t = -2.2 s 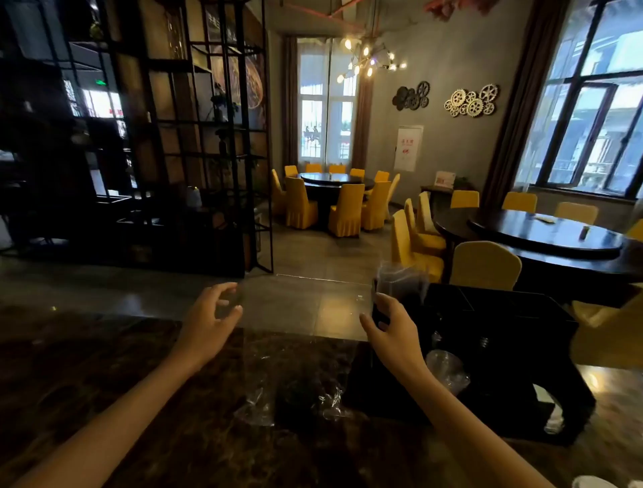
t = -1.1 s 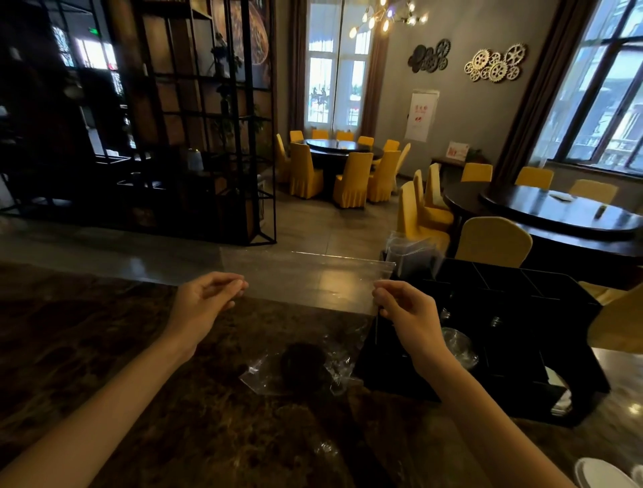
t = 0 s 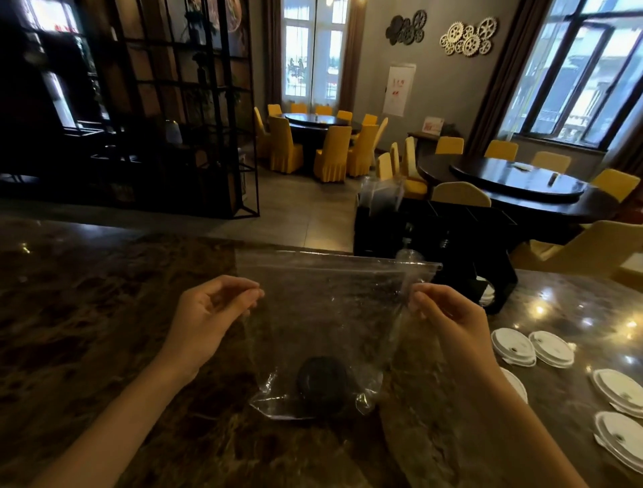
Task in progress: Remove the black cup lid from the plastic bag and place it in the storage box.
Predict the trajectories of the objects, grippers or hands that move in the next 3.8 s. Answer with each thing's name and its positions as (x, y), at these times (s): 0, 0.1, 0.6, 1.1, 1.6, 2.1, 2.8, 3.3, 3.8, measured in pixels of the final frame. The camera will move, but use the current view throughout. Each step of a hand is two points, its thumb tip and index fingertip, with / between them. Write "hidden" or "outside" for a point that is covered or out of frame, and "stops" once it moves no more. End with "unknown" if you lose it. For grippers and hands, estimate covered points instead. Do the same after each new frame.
clear plastic zip bag: (327, 335) (328, 352) (322, 357) (329, 342) (320, 343) (320, 341) (324, 342) (314, 346) (324, 349)
stack of black cup lids: (323, 383) (325, 400) (318, 406) (297, 405) (303, 403) (303, 397) (317, 391) (319, 389) (328, 386)
left hand: (254, 297)/(257, 286) (255, 314)/(259, 304) (248, 300)/(254, 287) (258, 309)/(267, 290) (258, 304)/(264, 287) (262, 288)/(268, 276) (276, 284)/(281, 272) (284, 290)/(289, 278) (308, 295)/(321, 281)
right hand: (419, 297)/(412, 286) (419, 310)/(414, 299) (389, 302)/(401, 277) (264, 310)/(273, 283) (276, 300)/(275, 285) (274, 295)/(282, 284) (295, 289)/(300, 284) (308, 286)/(311, 285) (322, 285)/(328, 283)

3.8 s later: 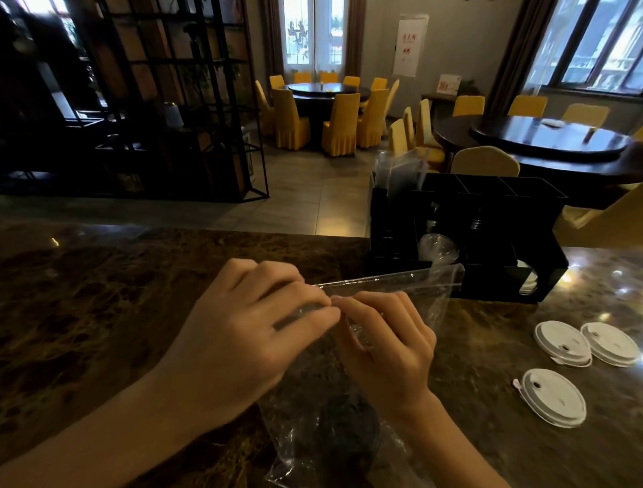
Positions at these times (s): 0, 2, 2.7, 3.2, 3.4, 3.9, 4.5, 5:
clear plastic zip bag: (342, 387) (351, 348) (355, 304) (365, 294) (362, 295) (357, 305) (356, 329) (350, 345)
stack of black cup lids: (350, 428) (355, 420) (358, 368) (359, 356) stops
left hand: (316, 326)/(332, 305) (315, 286)/(323, 281) (288, 226)/(297, 211) (374, 222)/(375, 215) (368, 234)/(371, 208) (360, 246)/(366, 250) (362, 319)/(342, 283) (344, 310)/(346, 292)
right hand: (335, 303)/(343, 299) (439, 270)/(446, 265) (452, 215)/(442, 204) (411, 228)/(388, 209) (400, 222)/(374, 201) (388, 280)/(356, 252) (394, 307)/(361, 270) (384, 325)/(361, 314)

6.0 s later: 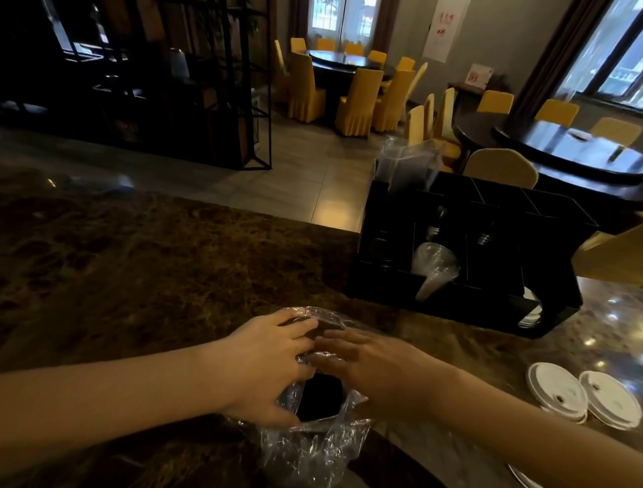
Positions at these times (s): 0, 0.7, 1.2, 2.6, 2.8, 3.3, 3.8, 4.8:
clear plastic zip bag: (311, 413) (308, 419) (304, 415) (288, 414) (292, 410) (287, 412) (283, 412) (294, 402)
stack of black cup lids: (320, 397) (320, 397) (320, 397) (292, 388) (296, 390) (295, 388) (297, 384) (316, 385)
left hand: (312, 414)/(327, 357) (308, 417)/(318, 342) (289, 417)/(308, 352) (282, 414)/(281, 362) (283, 411)/(284, 358) (289, 418)/(303, 328) (287, 420)/(290, 345) (299, 413)/(306, 352)
right hand: (342, 409)/(302, 349) (331, 414)/(309, 343) (321, 421)/(305, 342) (274, 420)/(300, 351) (276, 439)/(303, 361) (278, 426)/(285, 350) (280, 422)/(301, 337) (299, 408)/(314, 345)

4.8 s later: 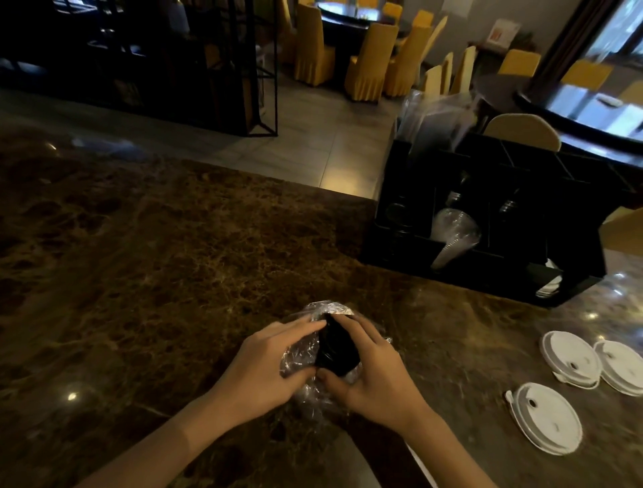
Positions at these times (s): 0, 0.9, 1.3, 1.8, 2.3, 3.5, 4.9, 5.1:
clear plastic zip bag: (311, 362) (332, 364) (327, 360) (321, 361) (316, 350) (311, 334) stops
stack of black cup lids: (338, 345) (374, 325) (361, 329) (350, 331) (345, 331) (306, 265) (405, 215) (397, 215)
left hand: (316, 373)/(323, 315) (308, 364)/(361, 320) (330, 320)/(343, 317) (320, 328)/(334, 324) (303, 361)/(323, 345) (232, 269)/(256, 248) (394, 195)/(407, 201) (393, 197)/(397, 204)
right hand: (317, 368)/(331, 309) (352, 333)/(358, 300) (345, 334)/(353, 294) (341, 350)/(352, 309) (341, 355)/(352, 321) (310, 317)/(331, 259) (420, 218)/(424, 183) (413, 223)/(413, 192)

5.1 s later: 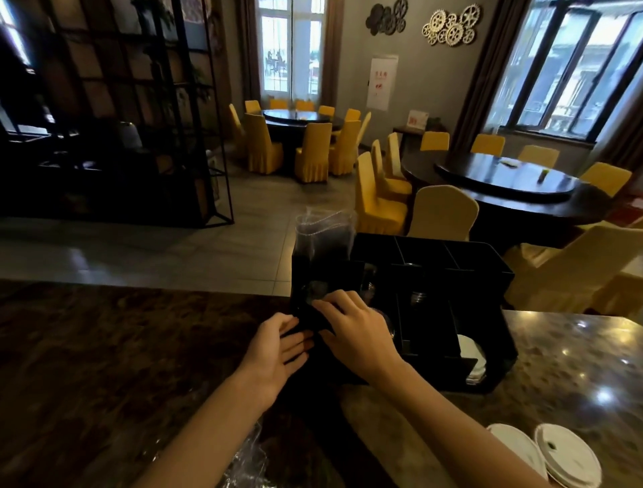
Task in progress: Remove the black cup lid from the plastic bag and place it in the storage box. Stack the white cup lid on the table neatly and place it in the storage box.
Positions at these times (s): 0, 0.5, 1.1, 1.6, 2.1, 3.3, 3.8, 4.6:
stack of black cup lids: (315, 322) (310, 335) (324, 327) (319, 322) stops
small stack of white cup lids: outside outside outside outside outside (528, 454) (510, 452) (529, 466)
small stack of white cup lids: (518, 449) (518, 449) (518, 449) (518, 449) (518, 449) (518, 449) (514, 465) (534, 481)
left hand: (293, 317)/(304, 319) (299, 331)/(305, 332) (314, 332)/(313, 316) (412, 456)/(426, 429) outside (533, 478)/(517, 408) (515, 476)/(495, 410) outside/(522, 421)
right hand: (323, 336)/(317, 304) (318, 347)/(313, 317) (329, 342)/(326, 310) (476, 441)/(472, 404) outside (541, 485)/(550, 410) (521, 480)/(518, 414) outside/(545, 437)

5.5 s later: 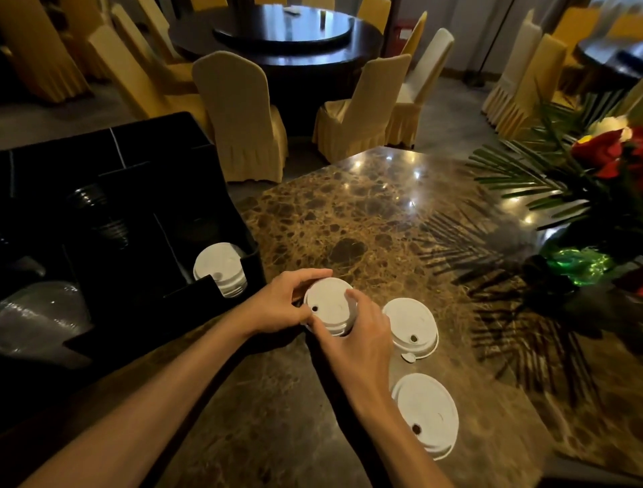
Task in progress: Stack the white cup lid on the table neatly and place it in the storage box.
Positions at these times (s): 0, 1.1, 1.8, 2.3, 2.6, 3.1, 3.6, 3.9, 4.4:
small stack of white cup lids: (330, 303) (335, 351) (447, 426) (440, 421) (438, 420) (447, 403) (429, 324) (420, 321) (417, 321)
small stack of white cup lids: (330, 315) (332, 357) hidden hidden hidden hidden hidden hidden hidden
small stack of white cup lids: (331, 324) (332, 365) hidden hidden hidden hidden hidden hidden hidden
small stack of white cup lids: (425, 415) (425, 415) (425, 415) (428, 437) (426, 436) (435, 419) hidden hidden hidden
left hand: (311, 312)/(327, 270) (311, 363)/(323, 310) (417, 442)/(422, 377) (406, 431)/(423, 378) (410, 433)/(426, 379) (420, 428)/(417, 343) (422, 353)/(410, 290) (420, 352)/(409, 292) (392, 347)/(394, 295)
right hand: (313, 316)/(347, 290) (321, 375)/(340, 318) (429, 450)/(441, 381) (422, 442)/(440, 380) (419, 443)/(438, 380) (432, 433)/(461, 367) (420, 348)/(437, 289) (414, 345)/(429, 289) (413, 344)/(427, 291)

